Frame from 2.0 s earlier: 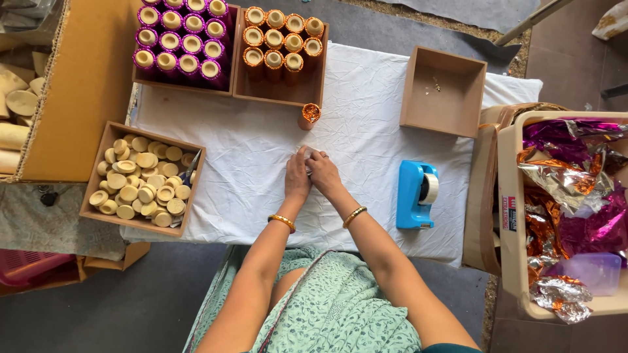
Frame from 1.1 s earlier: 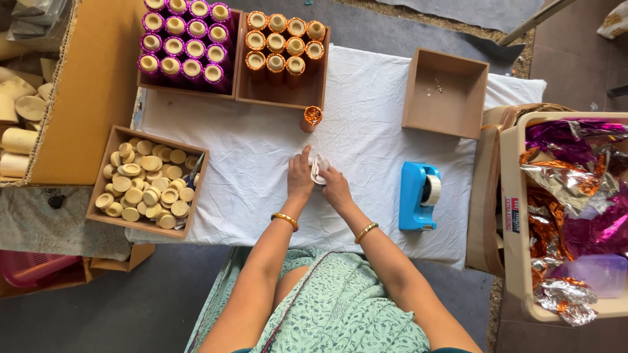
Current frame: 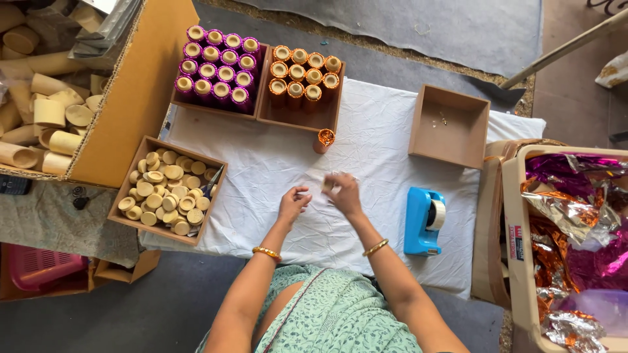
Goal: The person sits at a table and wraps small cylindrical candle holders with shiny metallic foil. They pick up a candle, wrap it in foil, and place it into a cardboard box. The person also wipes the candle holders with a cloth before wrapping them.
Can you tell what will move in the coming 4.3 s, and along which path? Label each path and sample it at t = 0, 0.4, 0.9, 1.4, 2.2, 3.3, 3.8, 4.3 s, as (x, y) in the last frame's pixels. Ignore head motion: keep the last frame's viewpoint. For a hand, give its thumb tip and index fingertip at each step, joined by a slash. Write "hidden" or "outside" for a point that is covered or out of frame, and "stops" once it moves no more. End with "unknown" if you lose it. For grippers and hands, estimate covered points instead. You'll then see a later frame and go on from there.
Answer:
orange foil-wrapped cylinder: (324, 140) (324, 140) (324, 140) (324, 140) (324, 140) (334, 125) (335, 103) (334, 101)
round wooden cap: (328, 182) (330, 135) (328, 135) (326, 136) (328, 135) (339, 122) (335, 100) (335, 97)
left hand: (310, 196)/(308, 190) (291, 197)/(291, 193) (293, 198)/(292, 194) stops
right hand: (322, 192)/(325, 177) (329, 142)/(329, 127) (326, 144)/(325, 129) (325, 133)/(323, 135) (327, 154)/(336, 122) (327, 132)/(336, 115) (325, 113)/(336, 97) (326, 111)/(340, 95)

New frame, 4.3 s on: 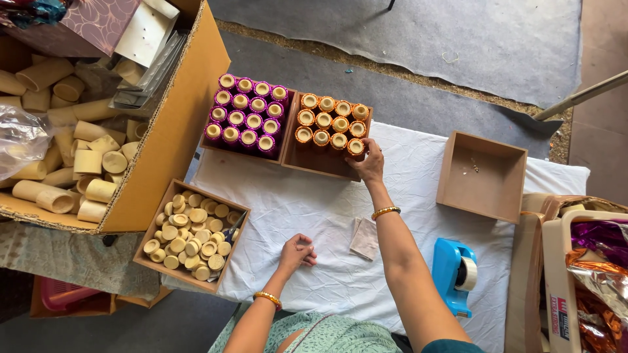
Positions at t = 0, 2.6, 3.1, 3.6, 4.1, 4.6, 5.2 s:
orange foil-wrapped cylinder: (355, 150) (336, 163) stops
round wooden cap: (356, 146) (339, 158) stops
clear plastic bag: (20, 140) (20, 140) (20, 140) (20, 140) (20, 140) outside (88, 86)
right hand: (346, 158)/(361, 142) (356, 280)/(365, 249) (355, 290)/(364, 251) (357, 288)/(364, 246) (361, 284)/(366, 252) (374, 272)/(376, 251) (355, 261)/(355, 235)

